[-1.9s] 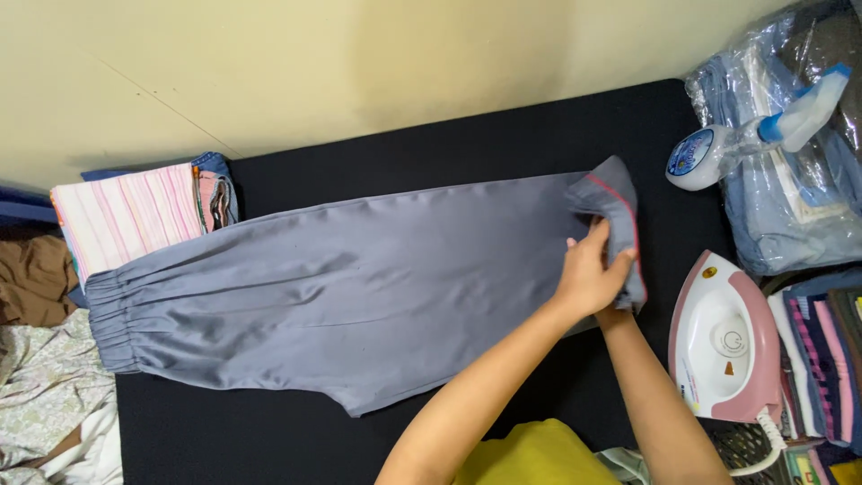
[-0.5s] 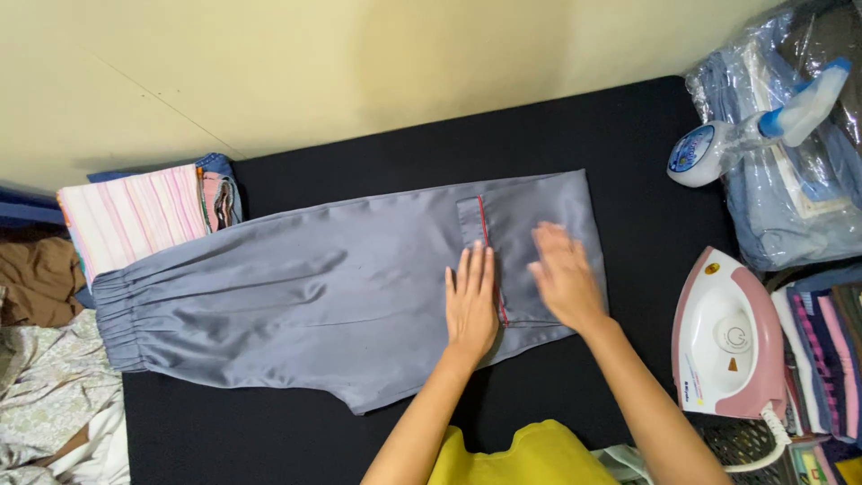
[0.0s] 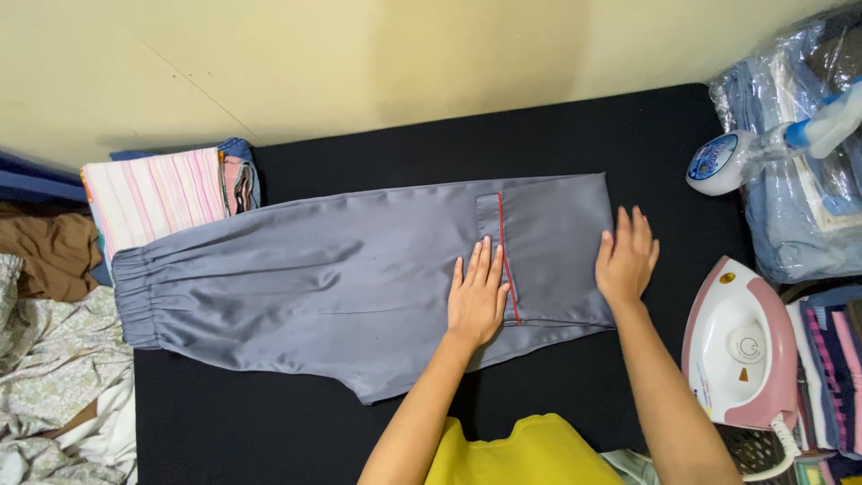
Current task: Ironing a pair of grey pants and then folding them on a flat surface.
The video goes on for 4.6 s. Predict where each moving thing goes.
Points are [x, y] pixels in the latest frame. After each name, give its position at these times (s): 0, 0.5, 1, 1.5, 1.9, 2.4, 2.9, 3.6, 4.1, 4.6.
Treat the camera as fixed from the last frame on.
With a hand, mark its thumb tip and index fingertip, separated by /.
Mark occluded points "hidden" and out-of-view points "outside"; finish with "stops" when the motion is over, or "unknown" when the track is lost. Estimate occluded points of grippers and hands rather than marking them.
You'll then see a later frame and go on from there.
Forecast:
grey satin pants: [377, 280] [377, 286] [329, 295] [327, 286] [326, 282] [327, 284] [442, 284] [433, 281] [430, 281] [424, 274]
left hand: [508, 284]/[498, 246] [543, 361]/[500, 291] [475, 321]/[461, 308] [450, 340]/[459, 347] [356, 301]/[348, 299] [360, 319]/[350, 316] [458, 323]/[445, 324] [387, 222]/[370, 197] [454, 391]/[460, 366] [466, 324]/[453, 324]
right hand: [602, 234]/[619, 206] [592, 281]/[600, 274] [408, 293]/[406, 262] [449, 271]/[481, 253] [460, 257]/[477, 258] [458, 264]/[476, 261] [563, 260]/[581, 258] [544, 209]/[573, 197] [468, 342]/[460, 312] [548, 278]/[549, 265]

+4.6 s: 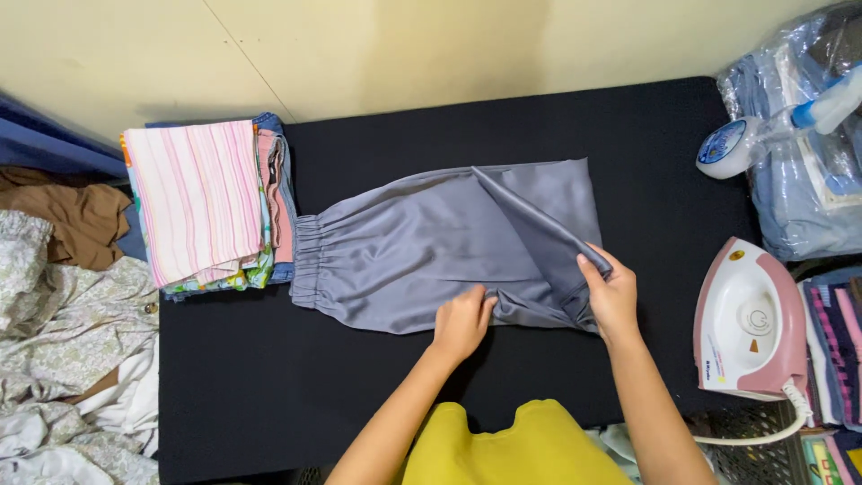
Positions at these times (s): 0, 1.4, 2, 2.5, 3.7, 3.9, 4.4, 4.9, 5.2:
left hand: [495, 300]/[482, 300] [509, 365]/[509, 360] [491, 357]/[503, 343] [487, 348]/[495, 336] [507, 307]/[506, 299] [495, 302]/[499, 294] [486, 280]/[467, 265] [485, 243]/[464, 217] [507, 270]/[497, 237]
right hand: [579, 258]/[579, 246] [552, 355]/[556, 344] [552, 355]/[553, 340] [555, 344]/[545, 326] [612, 252]/[622, 254] [521, 288]/[529, 276] [535, 284]/[550, 248] [526, 285]/[541, 249] [519, 285]/[525, 251]

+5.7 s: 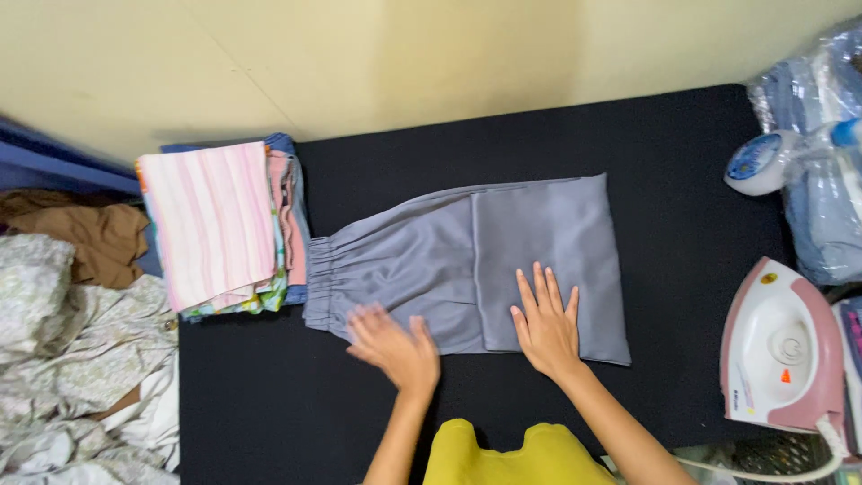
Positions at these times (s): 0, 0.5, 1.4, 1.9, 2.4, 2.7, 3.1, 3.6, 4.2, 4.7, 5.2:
grey satin pants: [471, 271] [492, 269] [540, 269] [535, 270] [531, 268] [510, 262] [467, 269] [468, 266] [467, 269] [467, 276] [460, 269]
left hand: [418, 313]/[367, 305] [407, 284]/[383, 269] [492, 291]/[466, 282] [481, 317]/[467, 320] [481, 314]/[461, 295] [345, 268]/[405, 240] [342, 298]/[324, 292] [468, 326]/[458, 318] [509, 313]/[481, 269] [452, 310]/[427, 287] [326, 299]/[325, 298]
right hand: [512, 308]/[517, 272] [419, 254]/[413, 241] [600, 261]/[619, 251] [594, 259]/[607, 252] [594, 254]/[603, 245] [481, 278]/[476, 251] [458, 280]/[485, 279] [458, 278]/[468, 276] [538, 225]/[548, 192] [588, 237]/[607, 238] [586, 276]/[606, 279]

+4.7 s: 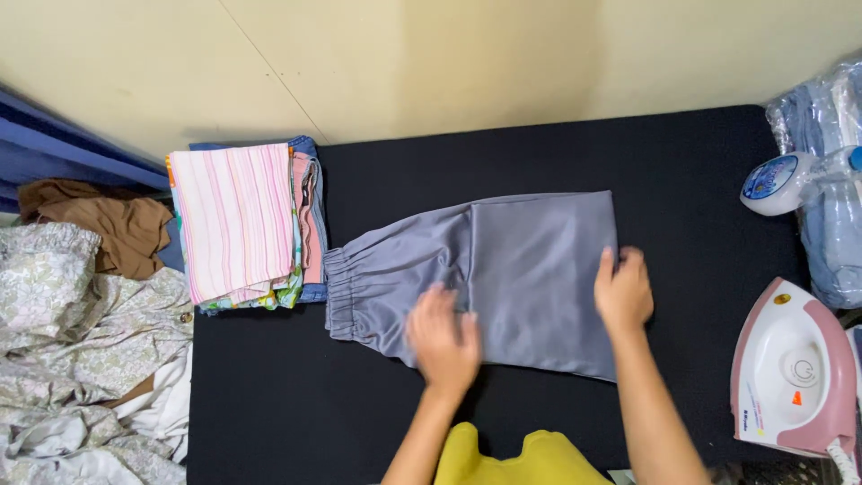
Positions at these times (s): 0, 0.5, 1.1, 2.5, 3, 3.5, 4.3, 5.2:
grey satin pants: [482, 283] [476, 276] [502, 277] [516, 301] [515, 298] [529, 325] [520, 281] [523, 276]
left hand: [468, 316]/[444, 291] [342, 298]/[341, 297] [398, 281]/[384, 278] [498, 352]/[473, 334] [449, 294]/[428, 285] [483, 304]/[449, 269] [455, 337]/[429, 311] [501, 351]/[488, 310]
right hand: [607, 251]/[626, 253] [603, 290]/[622, 295] [527, 261]/[518, 244] [540, 255]/[541, 222] [552, 311]/[587, 300] [568, 288]/[603, 253] [580, 320]/[594, 289] [532, 327]/[547, 290]

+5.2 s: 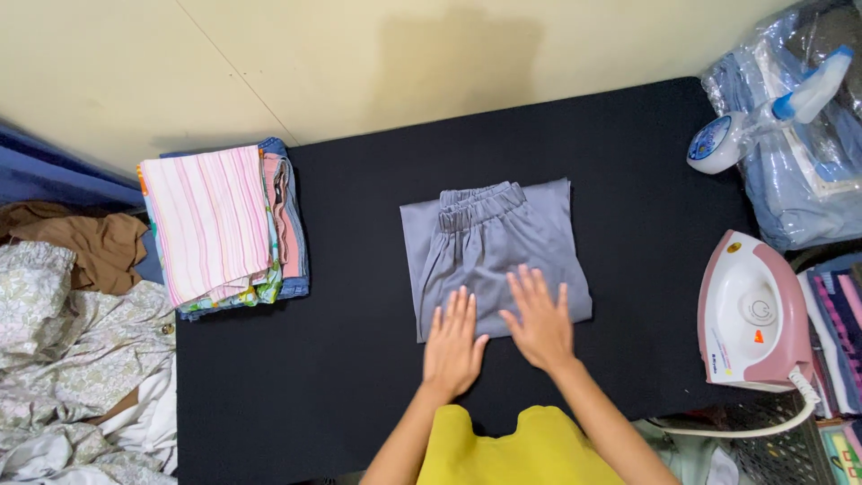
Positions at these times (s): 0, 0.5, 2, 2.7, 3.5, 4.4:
pink and white iron: [754, 314] [754, 314] [759, 313] [497, 320] [541, 292] [725, 303]
left hand: [482, 335]/[467, 296] [426, 341]/[419, 341] [439, 331]/[413, 303] [389, 346]/[385, 329] [482, 328]/[459, 292] [497, 243]/[479, 205]
right hand: [511, 309]/[521, 272] [589, 300]/[597, 305] [742, 308]/[785, 290] [521, 328]/[501, 300] [559, 289]/[560, 270] [677, 260]/[713, 252]

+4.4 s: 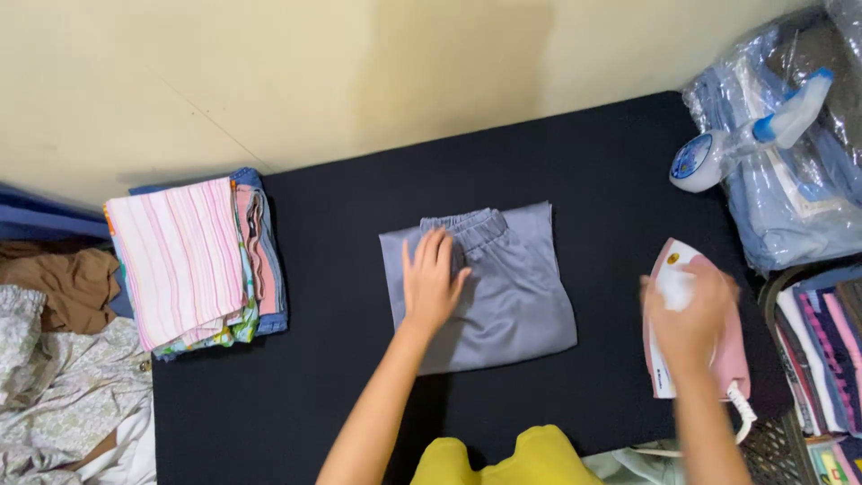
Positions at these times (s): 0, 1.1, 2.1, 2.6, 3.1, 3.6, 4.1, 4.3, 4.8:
grey satin pants: [481, 287] [492, 283] [492, 291] [435, 296] [427, 290] [455, 280] [480, 275] stops
left hand: [468, 271]/[448, 235] [394, 332]/[400, 314] [422, 286]/[448, 289] [296, 315]/[314, 318] [408, 306]/[400, 299] [466, 282]/[464, 269] [487, 336]/[453, 292] [503, 372]/[510, 353] [492, 352]/[485, 331]
right hand: [647, 282]/[681, 273] [530, 365]/[526, 335] [433, 304]/[458, 278] [528, 252]/[517, 246] [526, 261]/[545, 238] [627, 231]/[615, 206] [589, 261]/[610, 228] [595, 267]/[608, 217] [610, 234]/[620, 221]

